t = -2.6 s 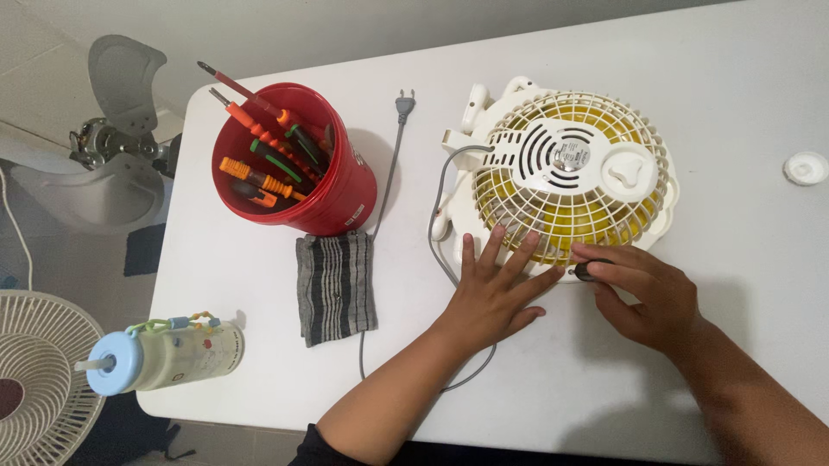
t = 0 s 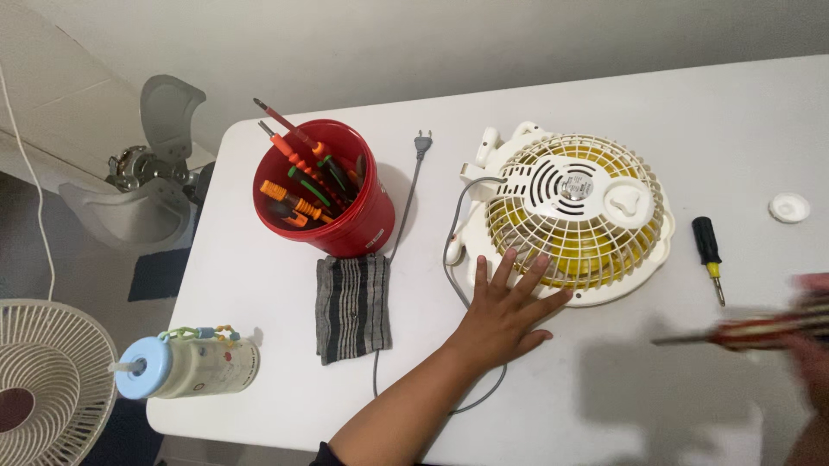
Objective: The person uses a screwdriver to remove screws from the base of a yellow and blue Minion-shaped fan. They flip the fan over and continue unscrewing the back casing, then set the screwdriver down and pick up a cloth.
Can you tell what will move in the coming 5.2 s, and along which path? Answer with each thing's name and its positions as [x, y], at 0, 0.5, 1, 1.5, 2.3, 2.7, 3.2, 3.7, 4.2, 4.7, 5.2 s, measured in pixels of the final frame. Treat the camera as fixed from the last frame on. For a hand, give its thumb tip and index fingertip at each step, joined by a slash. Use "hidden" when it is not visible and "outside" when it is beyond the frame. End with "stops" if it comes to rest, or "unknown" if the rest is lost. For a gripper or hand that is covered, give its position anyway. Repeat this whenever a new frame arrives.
large screwdriver with American flag handle: hidden [643, 353] [734, 329] [698, 309] [670, 309] [678, 312] [701, 316] [684, 326] [650, 329] [629, 302] [643, 307]
left hand: [547, 339]/[567, 297] [547, 341]/[568, 299] [547, 342]/[568, 300] [545, 341]/[567, 301] [544, 341]/[566, 301] [544, 341]/[566, 302] [552, 337]/[543, 294] [544, 327]/[532, 322] [448, 287]/[448, 271] [337, 290]/[328, 287] [340, 307]/[335, 299]

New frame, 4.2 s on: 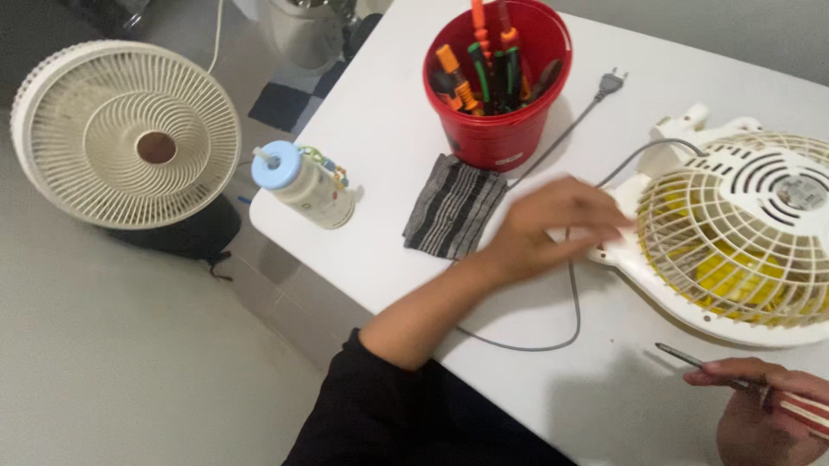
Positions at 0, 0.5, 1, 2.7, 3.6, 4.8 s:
white and yellow fan: [751, 233] [751, 233] [751, 233] [751, 233] [751, 233] [701, 220]
large screwdriver with American flag handle: [784, 404] [738, 363] [741, 370] [727, 359] hidden outside
left hand: [607, 243]/[621, 227] [455, 198]/[449, 192] [450, 215]/[450, 205] [437, 206]/[451, 191] [445, 201]/[447, 191] [821, 297]/outside
right hand: [790, 421]/[774, 373] [744, 357]/[720, 335] [750, 363]/[735, 347] [733, 365]/[717, 348] unknown

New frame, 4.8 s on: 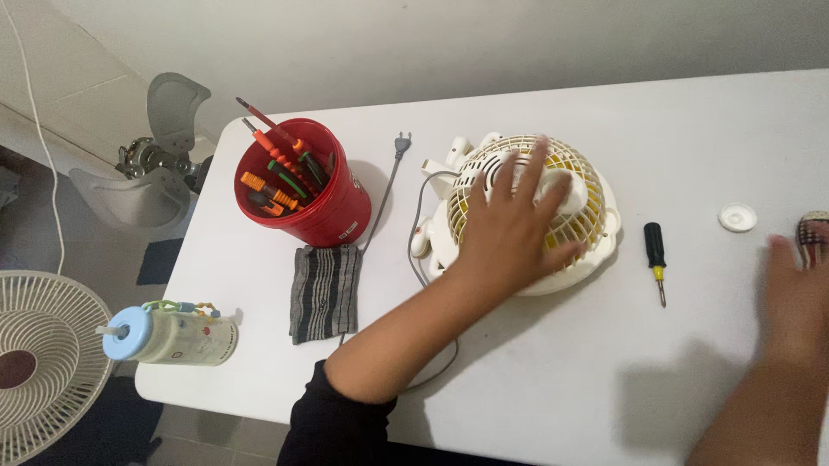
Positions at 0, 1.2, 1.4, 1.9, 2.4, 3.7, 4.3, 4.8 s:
white and yellow fan: [525, 214] [533, 227] [530, 226] [525, 236] [521, 238] [519, 229] [519, 225] [506, 220]
small black and yellow screwdriver: [657, 259] [649, 254] [651, 256] [642, 249] [637, 252] [592, 280] [597, 288] [588, 289]
left hand: [582, 251]/[566, 178] [470, 262]/[529, 231] [472, 260]/[488, 235] [495, 279]/[484, 238] [495, 311]/[485, 256] [496, 327]/[484, 261] [504, 318]/[485, 257] [501, 308]/[476, 251]
right hand: [771, 252]/[797, 246] [645, 263]/[658, 248] [645, 264]/[658, 248] [646, 266]/[664, 251] [644, 270]/[664, 255] [609, 298]/[645, 271] [591, 315]/[601, 291] [564, 327]/[577, 308]

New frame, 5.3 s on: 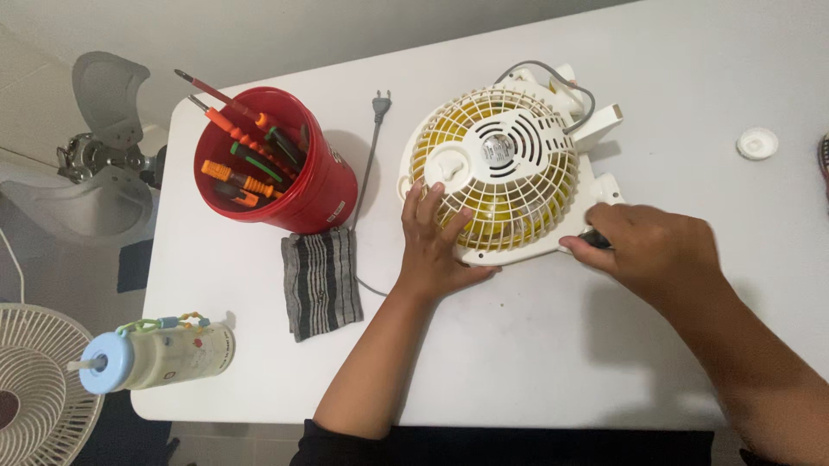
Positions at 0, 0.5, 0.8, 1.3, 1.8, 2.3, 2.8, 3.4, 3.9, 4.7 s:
right hand: [566, 243]/[598, 229] [587, 243]/[611, 232] [582, 251]/[604, 234] [591, 266]/[615, 243] [634, 257]/[616, 241] [631, 257]/[600, 246] [585, 259]/[619, 224] [591, 265]/[613, 234] [587, 272]/[615, 239] [587, 267]/[612, 245]

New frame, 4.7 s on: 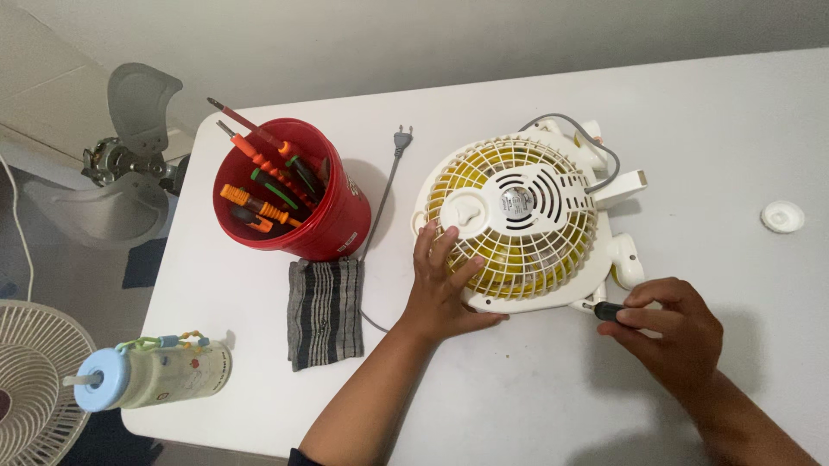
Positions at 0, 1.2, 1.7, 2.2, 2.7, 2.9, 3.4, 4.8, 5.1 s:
right hand: [598, 327]/[626, 309] [595, 328]/[630, 303] [599, 320]/[637, 296] [594, 325]/[622, 301] [600, 319]/[618, 293] [597, 313]/[621, 289] [597, 314]/[615, 296] [609, 308]/[622, 288] [590, 313]/[620, 289]

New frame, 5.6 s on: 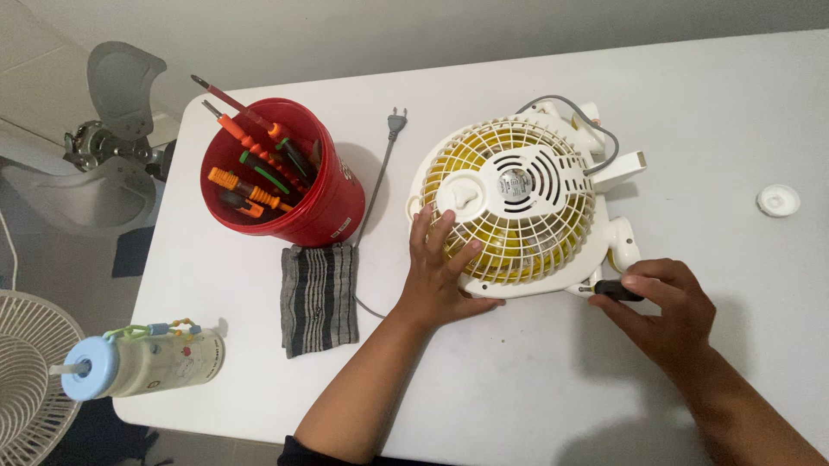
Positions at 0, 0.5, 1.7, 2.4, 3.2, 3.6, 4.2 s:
small black and yellow screwdriver: [611, 289] [610, 282] [610, 280] [624, 277] [613, 267] [610, 264] [606, 262]
right hand: [592, 300]/[630, 274] [603, 293]/[631, 264] [599, 290]/[631, 261] [614, 287]/[656, 252] [587, 303]/[591, 286] [586, 295]/[594, 284] [587, 292]/[589, 280]

